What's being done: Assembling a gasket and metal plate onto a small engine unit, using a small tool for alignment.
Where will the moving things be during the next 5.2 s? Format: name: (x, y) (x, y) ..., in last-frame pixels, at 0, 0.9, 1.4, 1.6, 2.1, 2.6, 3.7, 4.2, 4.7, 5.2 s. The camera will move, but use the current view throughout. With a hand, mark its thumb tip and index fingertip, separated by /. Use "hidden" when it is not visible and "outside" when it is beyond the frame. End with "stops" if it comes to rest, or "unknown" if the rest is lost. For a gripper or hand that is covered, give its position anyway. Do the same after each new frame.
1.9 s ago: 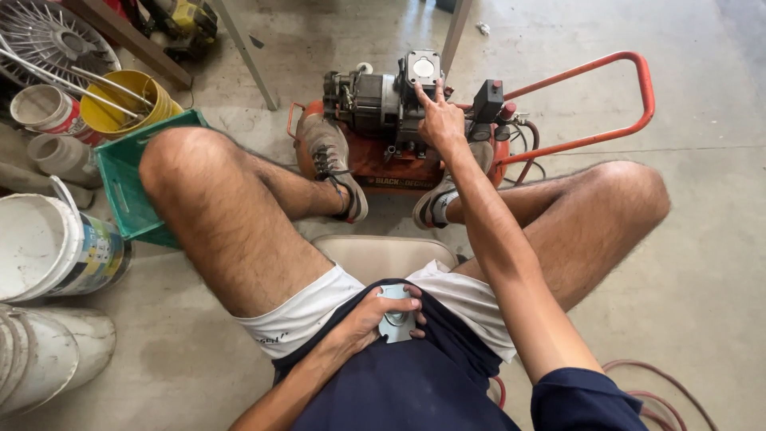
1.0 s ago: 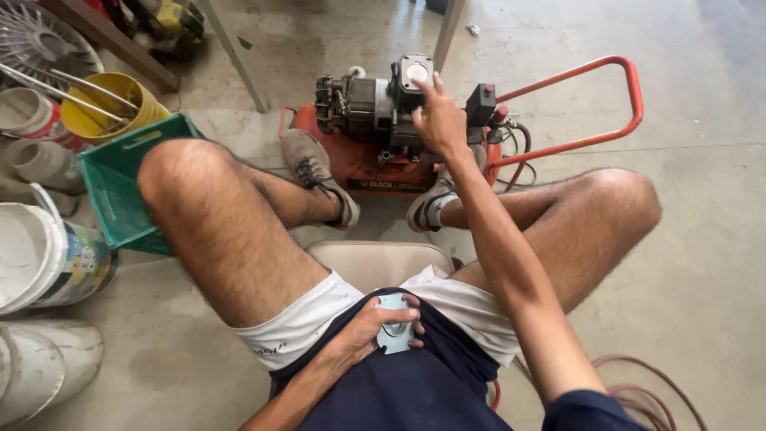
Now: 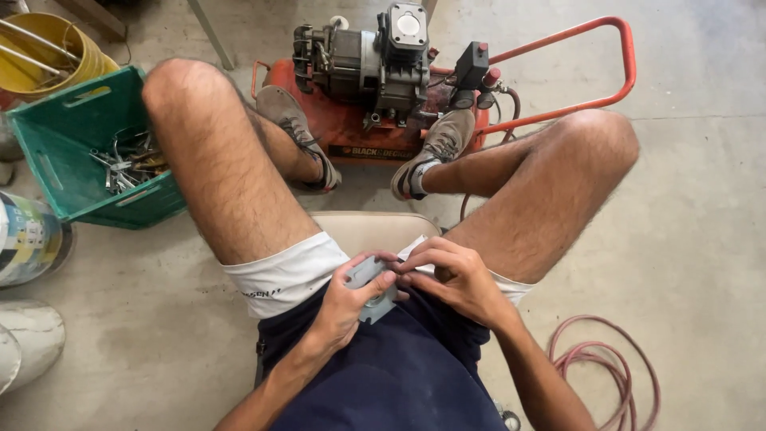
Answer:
gray metal valve plate: (372, 289) (372, 294) (373, 293) (372, 289) (380, 289) (384, 278) (383, 306) stops
stubby amber and red screwdriver: (442, 274) (438, 290) (441, 289) (455, 271) (430, 105) (415, 8) (463, 280) (441, 301) (436, 305) (434, 299)
left hand: (402, 274)/(399, 257) (404, 285)/(405, 269) (406, 286)/(404, 268) (400, 271)/(400, 261) (387, 253)/(405, 269) (393, 244)/(408, 264) (367, 254)/(414, 284) (397, 322)/(410, 283) (394, 319)/(409, 291) (394, 319)/(409, 290)
right hand: (404, 276)/(401, 270) (402, 294)/(402, 284) (404, 289)/(401, 281) (416, 275)/(414, 268) (418, 3)/(419, 1) (409, 9)/(408, 6) (459, 299)/(444, 261) (433, 309)/(456, 289) (428, 320)/(450, 296) (429, 309)/(450, 290)

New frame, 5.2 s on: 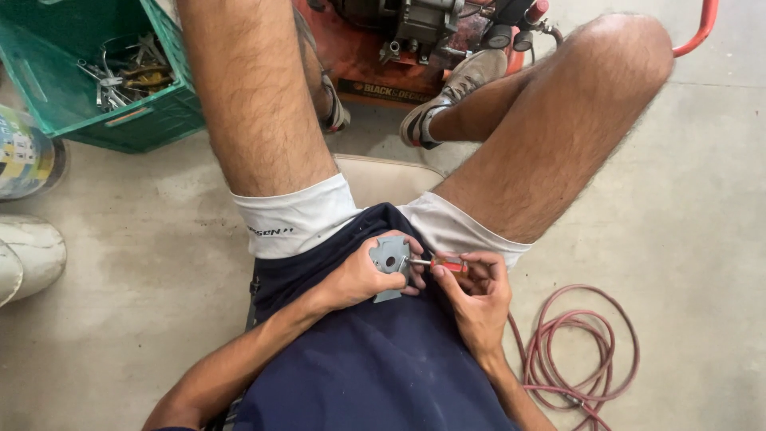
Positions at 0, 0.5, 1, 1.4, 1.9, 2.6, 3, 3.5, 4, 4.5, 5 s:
stubby amber and red screwdriver: (446, 266) (438, 269) (434, 264) (431, 257) (429, 255) (438, 271) stops
right hand: (441, 276)/(465, 258) (432, 284)/(449, 268) (426, 279)/(439, 250) (427, 272)/(444, 247) (435, 267)/(447, 250) (409, 272)/(411, 259) (412, 271)/(413, 259) stops

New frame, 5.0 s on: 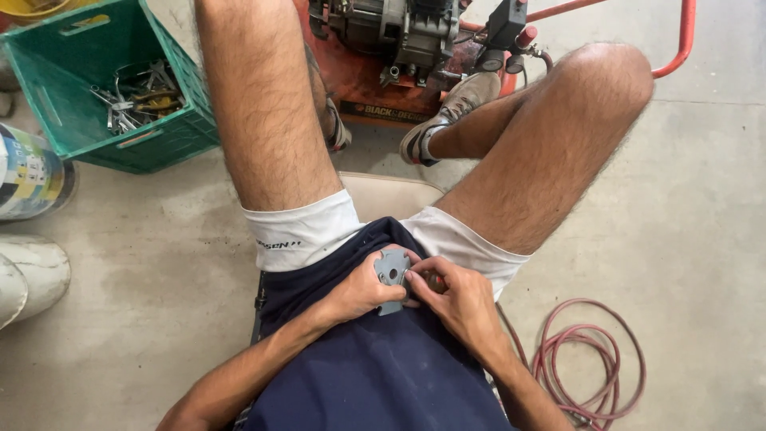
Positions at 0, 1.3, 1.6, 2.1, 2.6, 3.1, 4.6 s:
gray metal valve plate: (391, 277) (392, 276) (392, 276) (393, 276) (393, 276) (391, 277) (397, 256)
stubby amber and red screwdriver: (436, 283) (437, 282) (436, 281) (438, 282) (438, 286) (462, 281) hidden
left hand: (408, 299)/(425, 261) (406, 296)/(422, 259) (408, 298)/(426, 260) (408, 297)/(427, 259) (401, 293)/(418, 259) (405, 295)/(424, 262) (401, 269)/(421, 252)
right hand: (412, 281)/(415, 272) (411, 282)/(412, 268) (411, 280)/(414, 269) (413, 280)/(413, 269) (416, 277)/(417, 267) (419, 284)/(428, 278) outside

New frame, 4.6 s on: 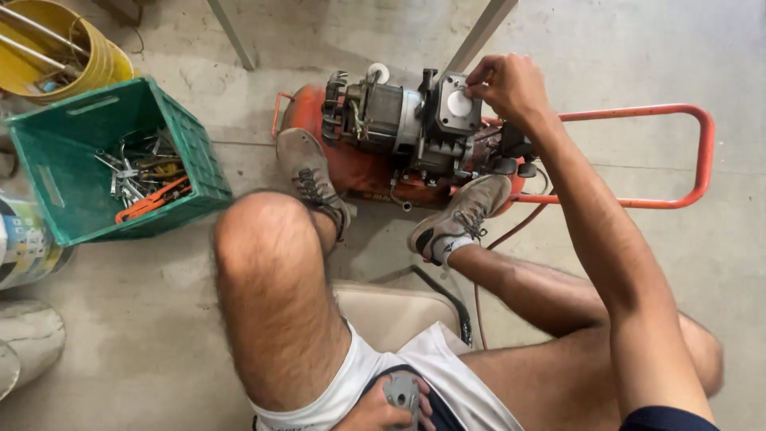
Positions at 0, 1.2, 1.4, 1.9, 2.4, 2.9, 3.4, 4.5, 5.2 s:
gray metal valve plate: (401, 399) (402, 400) (399, 407) outside (377, 429) (380, 418) outside (381, 420) outside
left hand: (404, 418)/(425, 393) (404, 418)/(422, 395) (403, 425)/(419, 396) (387, 406)/(411, 418) (385, 385)/(411, 398) (381, 382)/(402, 402) (384, 390)/(418, 416) (376, 372)/(394, 363) (386, 391)/(408, 377)
right hand: (468, 93)/(469, 82) (466, 101)/(473, 83) (477, 101)/(486, 77) (513, 229)/(531, 210) outside outside (417, 428)/(423, 423) outside/(386, 425) outside/(388, 429)

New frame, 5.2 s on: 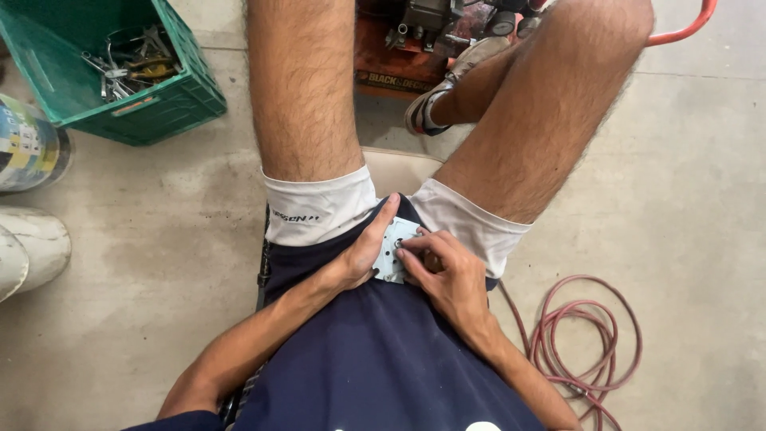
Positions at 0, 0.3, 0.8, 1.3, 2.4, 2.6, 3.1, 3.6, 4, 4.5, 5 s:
stubby amber and red screwdriver: (432, 261) (434, 259) hidden hidden (416, 261) (415, 259) (420, 263) (438, 265) (437, 266) hidden hidden
left hand: (400, 188)/(420, 207) (392, 183)/(416, 208) (401, 183)/(409, 200) (397, 200)/(424, 243) (392, 195)/(421, 232) (391, 194)/(422, 232) (402, 191)/(430, 228) (403, 193)/(437, 233) (396, 179)/(429, 221) (388, 193)/(413, 196) (394, 178)/(423, 237)
right hand: (401, 252)/(403, 244) (401, 253)/(405, 242) (422, 267)/(411, 267) (414, 270)/(412, 270) (398, 257)/(410, 250) (397, 253)/(409, 248) (392, 259)/(405, 255) (404, 264)/(415, 243) (405, 258)/(410, 246) (403, 256)/(399, 246) (403, 261)/(402, 258)

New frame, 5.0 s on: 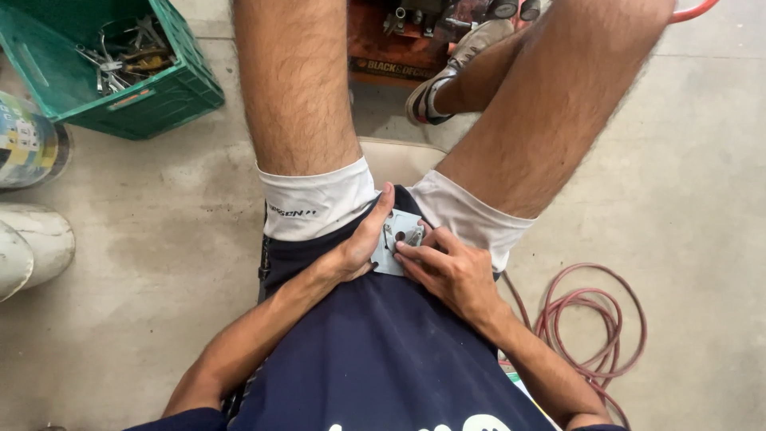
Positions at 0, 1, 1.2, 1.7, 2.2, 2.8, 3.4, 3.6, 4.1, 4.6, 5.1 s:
gray metal valve plate: (396, 243) (397, 243) (396, 241) (397, 245) (396, 244) (396, 244) (394, 244) (391, 241) (411, 235) (417, 257) (420, 261)
stubby amber and red screwdriver: hidden hidden (470, 252) (457, 242) (451, 242) (446, 244) (453, 244) (489, 251) hidden hidden hidden
left hand: (394, 170)/(424, 229) (387, 170)/(419, 226) (379, 173)/(429, 233) (378, 179)/(433, 236) (381, 179)/(431, 232) (389, 178)/(429, 220) (378, 181)/(426, 233) (378, 182)/(425, 226) (386, 204)/(428, 197) (426, 281)/(428, 221) (425, 287)/(428, 233)
right hand: (404, 254)/(403, 251) (403, 259)/(404, 242) (445, 252)/(451, 229) (456, 236)/(457, 222) (440, 239)/(441, 228) (432, 244)/(437, 231) (445, 244)/(448, 222) (503, 248)/(496, 229) (432, 244)/(425, 244) (443, 262)/(439, 265) (447, 260)/(439, 270)

